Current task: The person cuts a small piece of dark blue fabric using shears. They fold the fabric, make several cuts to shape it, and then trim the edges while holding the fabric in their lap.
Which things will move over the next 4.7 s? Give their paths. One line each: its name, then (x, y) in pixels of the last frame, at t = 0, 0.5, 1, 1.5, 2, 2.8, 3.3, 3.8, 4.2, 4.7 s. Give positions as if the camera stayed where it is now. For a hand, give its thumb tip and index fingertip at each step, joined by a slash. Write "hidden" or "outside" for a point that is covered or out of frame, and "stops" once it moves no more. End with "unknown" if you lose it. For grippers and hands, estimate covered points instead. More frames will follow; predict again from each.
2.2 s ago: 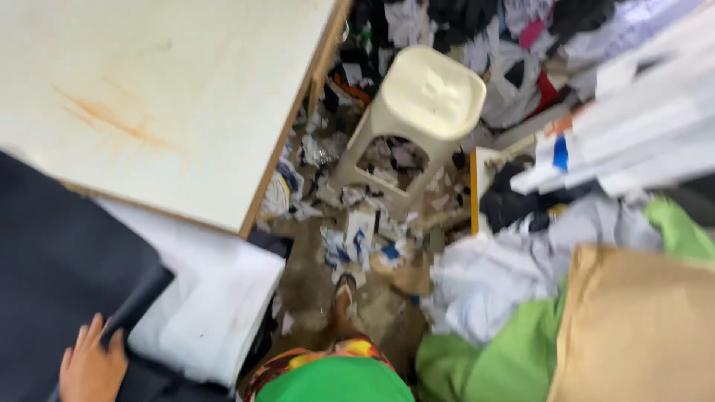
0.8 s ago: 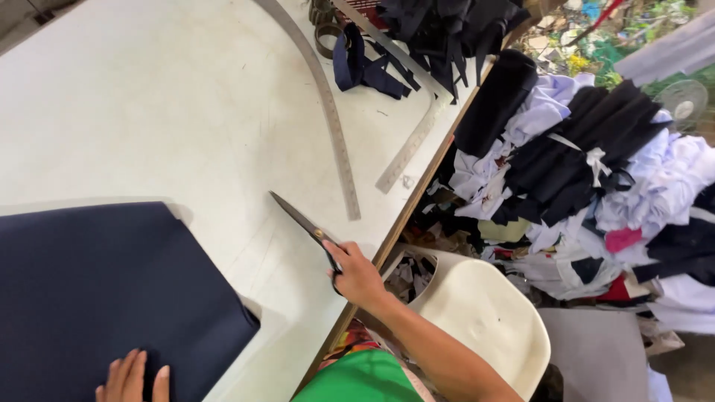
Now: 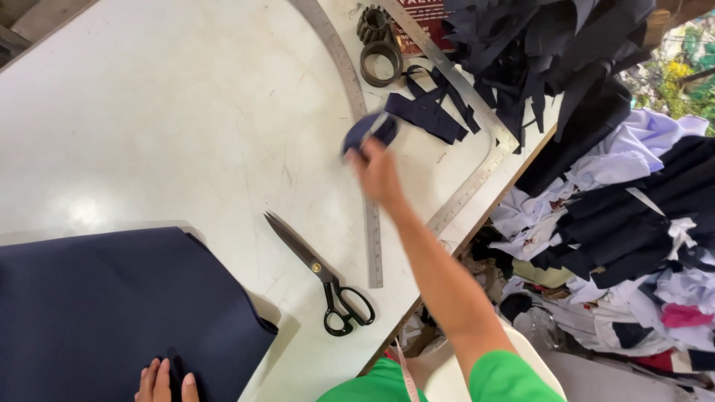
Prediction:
large folded navy fabric: (117, 313) outside stops
black-handled tailor's shears: (320, 271) (320, 271) (320, 271) (322, 260) (377, 206) stops
small navy fabric loop: (370, 134) (285, 318) (293, 319) (284, 297) (360, 298) (365, 302) (365, 317) (368, 305) (389, 306) (383, 290)
left hand: (189, 374)/(167, 361) (277, 343)/(277, 341) (299, 347)/(271, 323) (276, 306)/(258, 281) (325, 312)/(310, 295) (331, 328)/(327, 312) (319, 336)/(313, 315) (327, 319)/(318, 309) (369, 323)/(392, 338) (354, 308)/(363, 310)
right hand: (351, 159)/(355, 161) (308, 358)/(301, 351) (319, 381)/(314, 357) (361, 287)/(339, 277) (408, 234)/(392, 211) (382, 273)/(371, 269) (405, 303)/(397, 293) (410, 298)/(394, 287) (389, 277)/(378, 278) (394, 264)/(396, 267)

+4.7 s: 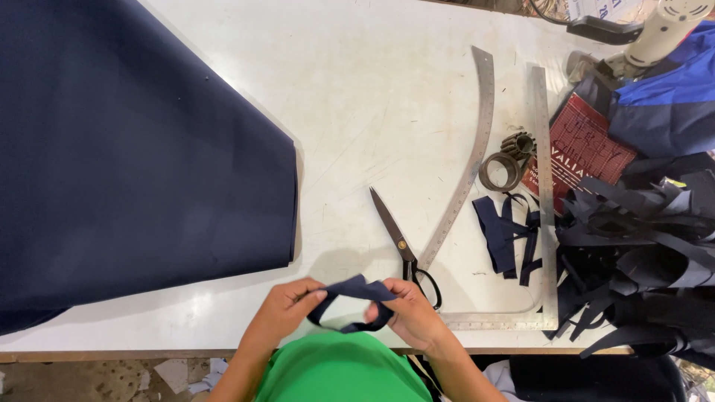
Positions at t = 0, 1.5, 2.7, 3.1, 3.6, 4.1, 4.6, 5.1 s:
black-handled tailor's shears: (403, 247) (403, 247) (405, 248) (406, 254) (405, 258) (350, 270) (320, 292) (287, 283)
small navy fabric loop: (351, 305) (361, 267) (353, 271) (354, 223) stops
left hand: (322, 292)/(325, 301) (354, 297)/(354, 296) (348, 286)/(357, 273) (326, 271)/(325, 248) (379, 308)/(377, 294) (284, 242)/(276, 230) (334, 313)/(353, 275) (296, 294)/(299, 247)
right hand: (376, 297)/(375, 301) (374, 285)/(372, 258) (414, 268)/(416, 259) (420, 273)/(424, 274) (411, 282)/(407, 300) (368, 302)/(366, 310) (343, 320)/(344, 326) (347, 268)/(345, 240)

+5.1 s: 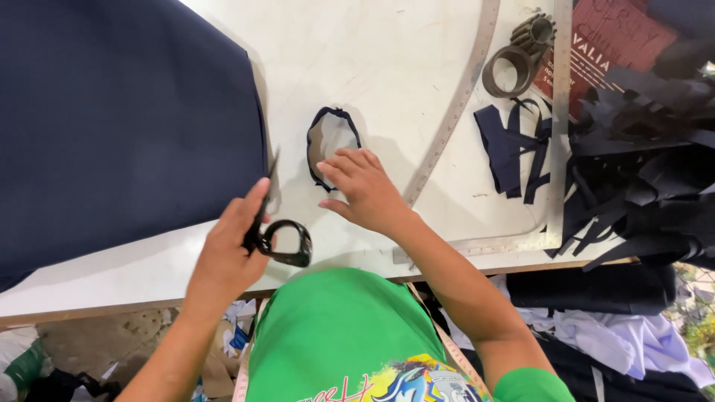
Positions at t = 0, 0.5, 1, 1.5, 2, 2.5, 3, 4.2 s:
black-handled tailor's shears: (259, 223) (305, 258) (311, 256) (305, 255) (300, 258) (301, 261) (296, 262) (295, 261)
small navy fabric loop: (333, 147) (350, 170) (350, 172) (347, 178) (358, 175) (360, 176) (353, 176) (352, 175)
left hand: (272, 234)/(265, 182) (324, 251)/(330, 211) (341, 273)/(329, 202) (334, 226)/(345, 189) (328, 227)/(344, 196) (325, 230)/(335, 197) (322, 224)/(333, 191) (315, 226)/(323, 181)
right hand: (331, 200)/(325, 169) (354, 166)/(353, 155) (346, 175)/(348, 156) (344, 181)/(346, 161) (355, 180)/(353, 175) (352, 184)/(354, 174) (345, 185)/(348, 176) (343, 189)/(346, 179)

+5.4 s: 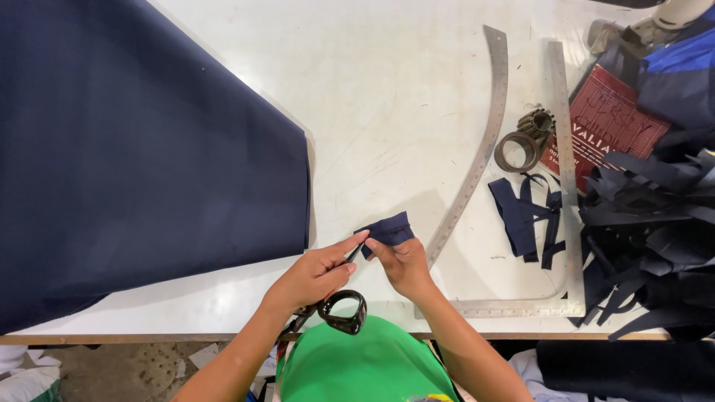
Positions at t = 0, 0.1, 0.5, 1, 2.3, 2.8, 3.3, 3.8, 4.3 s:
small navy fabric loop: (383, 232) (383, 231) (382, 233) (380, 232) (370, 235) stops
left hand: (347, 266)/(363, 235) (346, 266)/(363, 234) (346, 269)/(363, 235) (344, 269)/(361, 236) (336, 274)/(350, 237) (335, 269)/(350, 236) (334, 271)/(347, 240) stops
right hand: (370, 240)/(367, 244) (369, 239)/(365, 244) (368, 239)/(365, 248) (363, 238)/(361, 251) (358, 243)/(353, 246) (354, 246)/(353, 254) stops

